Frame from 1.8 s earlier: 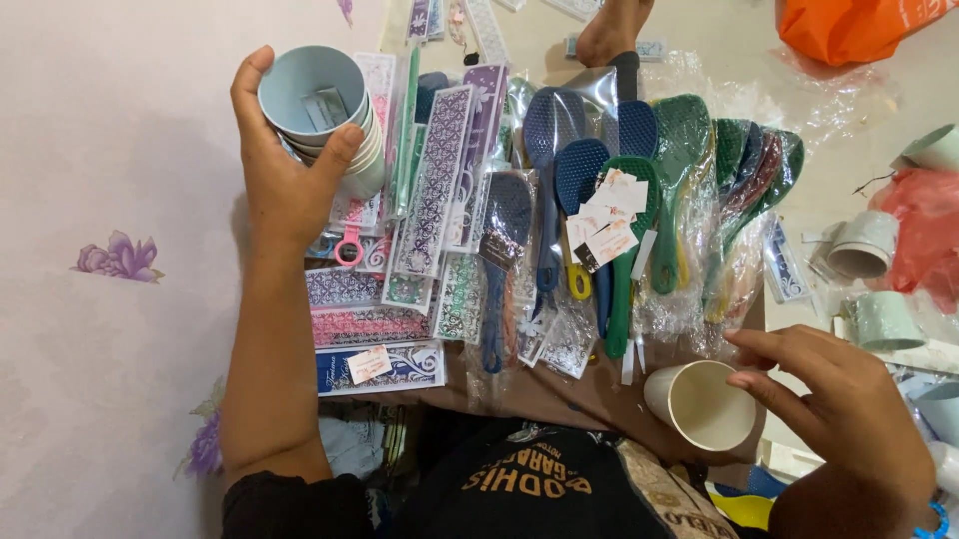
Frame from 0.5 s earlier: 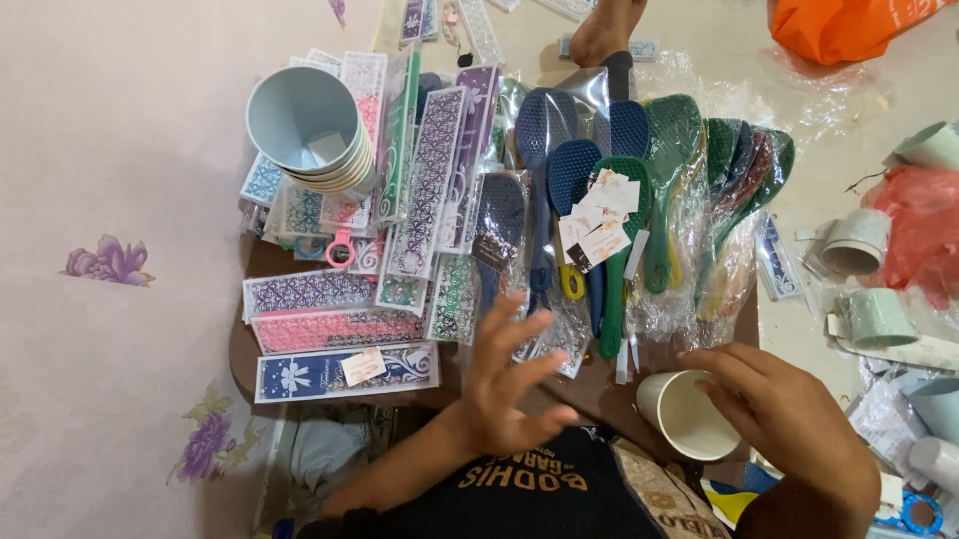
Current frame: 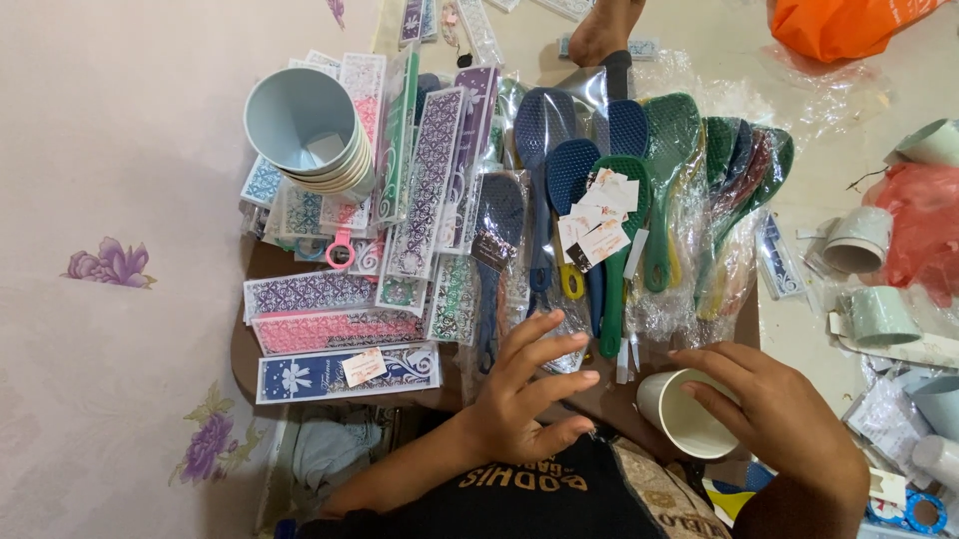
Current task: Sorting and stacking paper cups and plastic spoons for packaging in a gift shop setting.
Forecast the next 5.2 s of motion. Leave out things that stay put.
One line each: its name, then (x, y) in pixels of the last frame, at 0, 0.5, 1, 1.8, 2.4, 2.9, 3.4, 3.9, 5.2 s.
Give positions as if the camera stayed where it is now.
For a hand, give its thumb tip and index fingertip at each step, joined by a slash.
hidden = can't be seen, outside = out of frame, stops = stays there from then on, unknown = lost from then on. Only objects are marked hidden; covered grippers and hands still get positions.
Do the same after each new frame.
cream cup: (688, 412) (694, 421) (640, 435) (567, 336) (586, 352) (627, 408) (604, 407) (166, 192) (299, 103)
small paper label: hidden hidden hidden hidden (618, 240) (606, 314) (593, 395) (178, 206) hidden
left hand: (590, 422)/(595, 379) (593, 423)/(599, 382) (607, 468)/(621, 359) (540, 372)/(557, 319) (559, 385)/(572, 329) (589, 420)/(617, 380) (564, 451)/(589, 354) (255, 249)/(186, 145) (329, 140)/(201, 48)
right hand: (693, 395)/(678, 362) (713, 398)/(700, 382) (674, 404)/(656, 384) (647, 261)/(642, 245) (628, 256)/(630, 224) (642, 379)/(633, 351) (674, 378)/(690, 332) (677, 387)/(681, 363) (669, 387)/(670, 370)

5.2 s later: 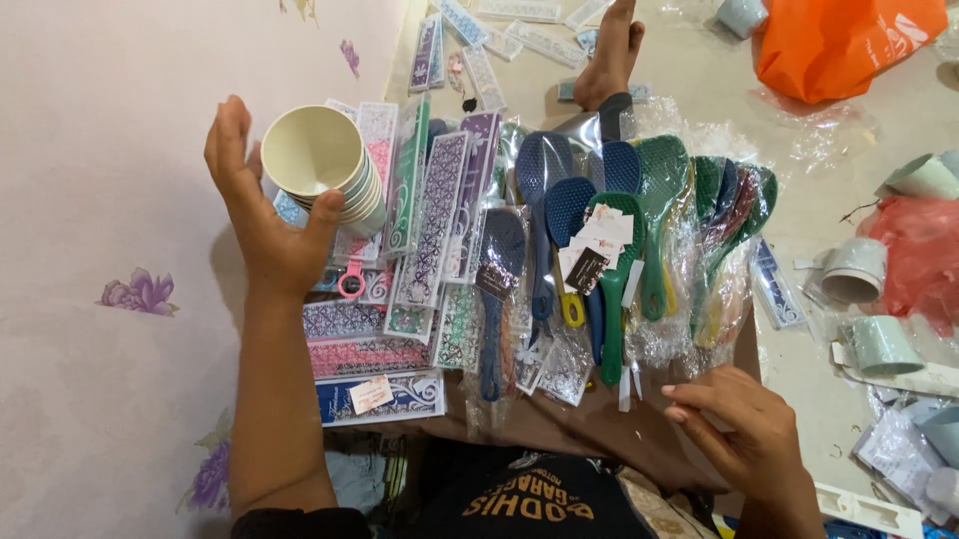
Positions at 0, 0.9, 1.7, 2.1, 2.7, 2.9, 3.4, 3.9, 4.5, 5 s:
cream cup: (316, 154) (283, 161) (209, 150) (220, 152) (573, 373) (597, 408) (582, 414) (573, 418) (569, 422) (565, 427)
stack of pastel cups: (339, 187) (325, 194) (262, 186) (266, 186) (584, 394) hidden hidden hidden hidden hidden
small paper label: hidden hidden hidden hidden (576, 389) (585, 405) (574, 426) (569, 429) stops
left hand: (342, 184)/(233, 110) (322, 186)/(213, 129) (275, 185)/(106, 136) (290, 183)/(123, 137) (581, 451)/(550, 308) (611, 493)/(578, 365) (599, 491)/(566, 377) (594, 488)/(558, 378) (583, 488)/(555, 375) (570, 491)/(552, 377)
right hand: (667, 411)/(667, 394) (658, 410)/(656, 394) (660, 410)/(659, 390) (661, 407)/(660, 388) (579, 467)/(623, 348) (573, 478)/(636, 362) (578, 480)/(611, 364) (571, 481)/(603, 365) (566, 486)/(592, 374) (565, 491)/(587, 381)

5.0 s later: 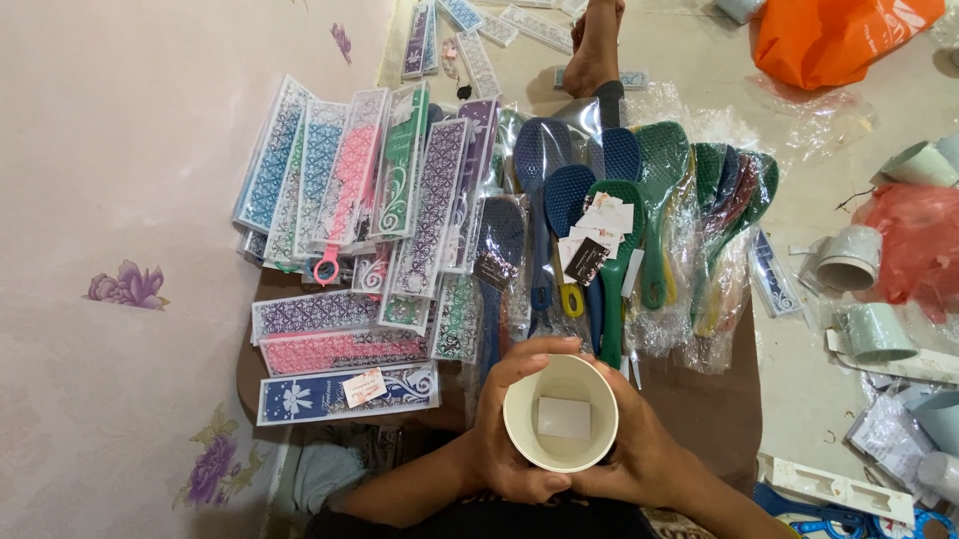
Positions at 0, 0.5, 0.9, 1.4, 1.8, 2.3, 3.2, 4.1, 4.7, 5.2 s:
cream cup: (560, 413) (556, 413) (554, 412) (548, 412) (555, 405) (551, 408) (561, 420) (538, 406) (527, 409) (536, 409)
left hand: (566, 475)/(548, 361) (557, 478)/(529, 350) (554, 469)/(511, 328) (543, 467)/(499, 320) (553, 465)/(533, 313) (549, 474)/(539, 333) (564, 511)/(524, 331) (549, 486)/(519, 338) (541, 491)/(501, 340) (550, 493)/(508, 342)

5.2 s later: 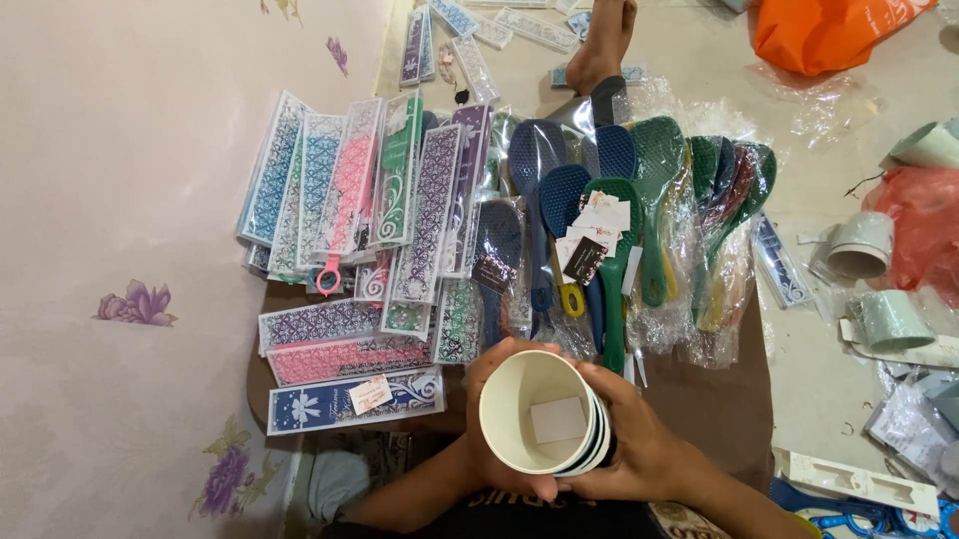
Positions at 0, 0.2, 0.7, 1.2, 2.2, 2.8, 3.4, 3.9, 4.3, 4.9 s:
cream cup: (536, 412) (537, 420) (509, 408) (501, 415) (479, 407) (525, 372) (521, 349) (470, 334) (468, 331) (492, 370)
stack of pastel cups: (569, 428) (570, 432) (556, 431) (560, 434) (553, 425) (571, 403) (567, 390) (542, 374) (537, 379) (554, 394)
small paper label: (557, 419) (556, 423) (535, 423) (529, 429) hidden (550, 395) (543, 380) (537, 382) (532, 383) (524, 385)
left hand: (550, 497)/(505, 346) (546, 500)/(513, 350) (523, 492)/(485, 342) (502, 506)/(466, 343) (525, 475)/(485, 323) (524, 464)/(500, 301) (542, 452)/(520, 308) (526, 444)/(505, 306) (517, 450)/(499, 303) (551, 462)/(530, 305)
right hand: (563, 482)/(586, 367) (561, 484)/(590, 359) (552, 492)/(574, 368) (562, 493)/(554, 380) (562, 477)/(564, 378) (570, 460)/(580, 354) (555, 447)/(591, 320) (541, 452)/(563, 335) (549, 438)/(563, 338) (548, 444)/(564, 345)

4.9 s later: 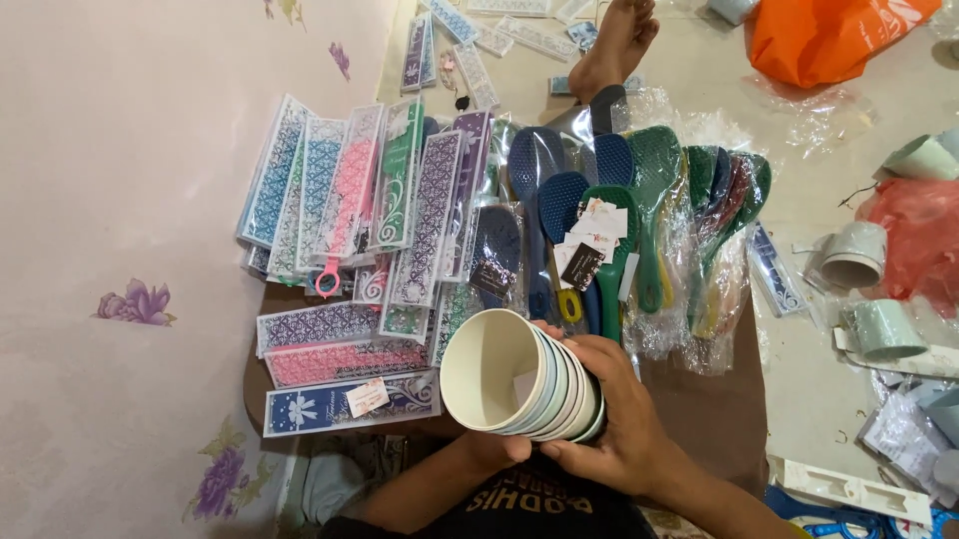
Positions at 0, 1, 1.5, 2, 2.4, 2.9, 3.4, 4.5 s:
cream cup: (493, 371) (476, 374) (489, 340) (479, 346) (485, 342) (461, 337) (458, 346) (521, 308)
stack of pastel cups: (554, 395) (550, 396) (559, 381) (550, 387) (553, 382) (541, 377) (539, 383) (555, 384)
left hand: (551, 463)/(531, 307) (520, 452)/(511, 305) (482, 454)/(484, 310) (494, 439)/(495, 305) (492, 426)/(493, 299) (470, 414)/(481, 295) (469, 412)/(505, 297) (509, 367)/(529, 294)
right hand: (547, 446)/(564, 347) (543, 455)/(562, 352) (552, 441)/(577, 340) (548, 449)/(573, 348) (548, 447)/(576, 347) (546, 440)/(571, 345) (542, 449)/(571, 347) (564, 433)/(587, 338)

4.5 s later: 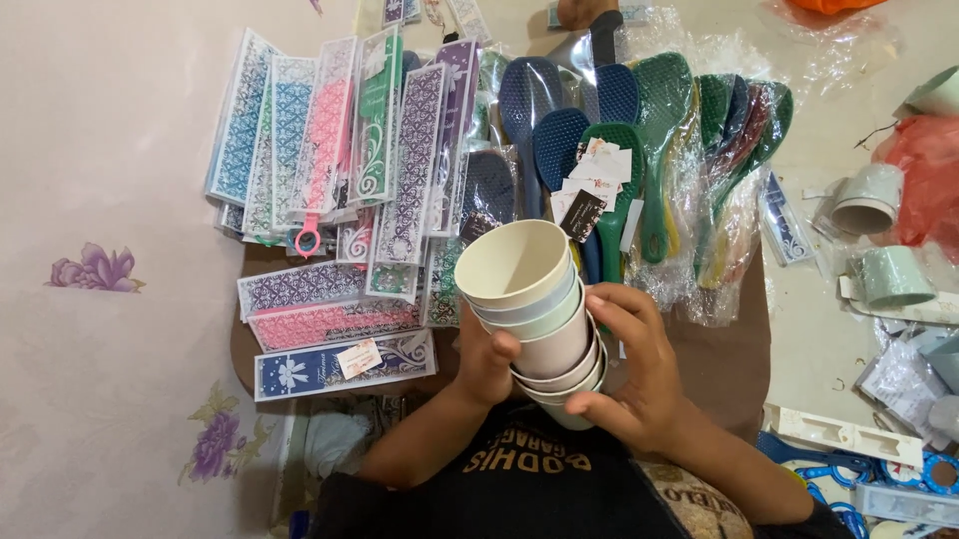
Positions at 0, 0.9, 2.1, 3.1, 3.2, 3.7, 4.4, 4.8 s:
cream cup: (515, 269) (541, 296) (521, 279) (533, 286) (533, 288) (495, 269) (595, 291) (617, 273)
stack of pastel cups: (551, 350) (568, 374) (567, 348) (573, 347) (573, 349) (551, 340) (590, 389) (592, 389)
left hand: (501, 335)/(524, 253) (531, 359)/(530, 288) (528, 342)/(515, 272) (537, 353)/(520, 270) (538, 355)/(524, 274) (488, 330)/(520, 265) (572, 332)/(587, 291) (579, 338)/(592, 298)
right hand: (561, 401)/(588, 301) (573, 397)/(601, 335) (562, 389)/(596, 308) (563, 393)/(608, 319) (563, 394)/(608, 319) (552, 419)/(585, 307) (627, 307)/(614, 321) (658, 260)/(642, 275)

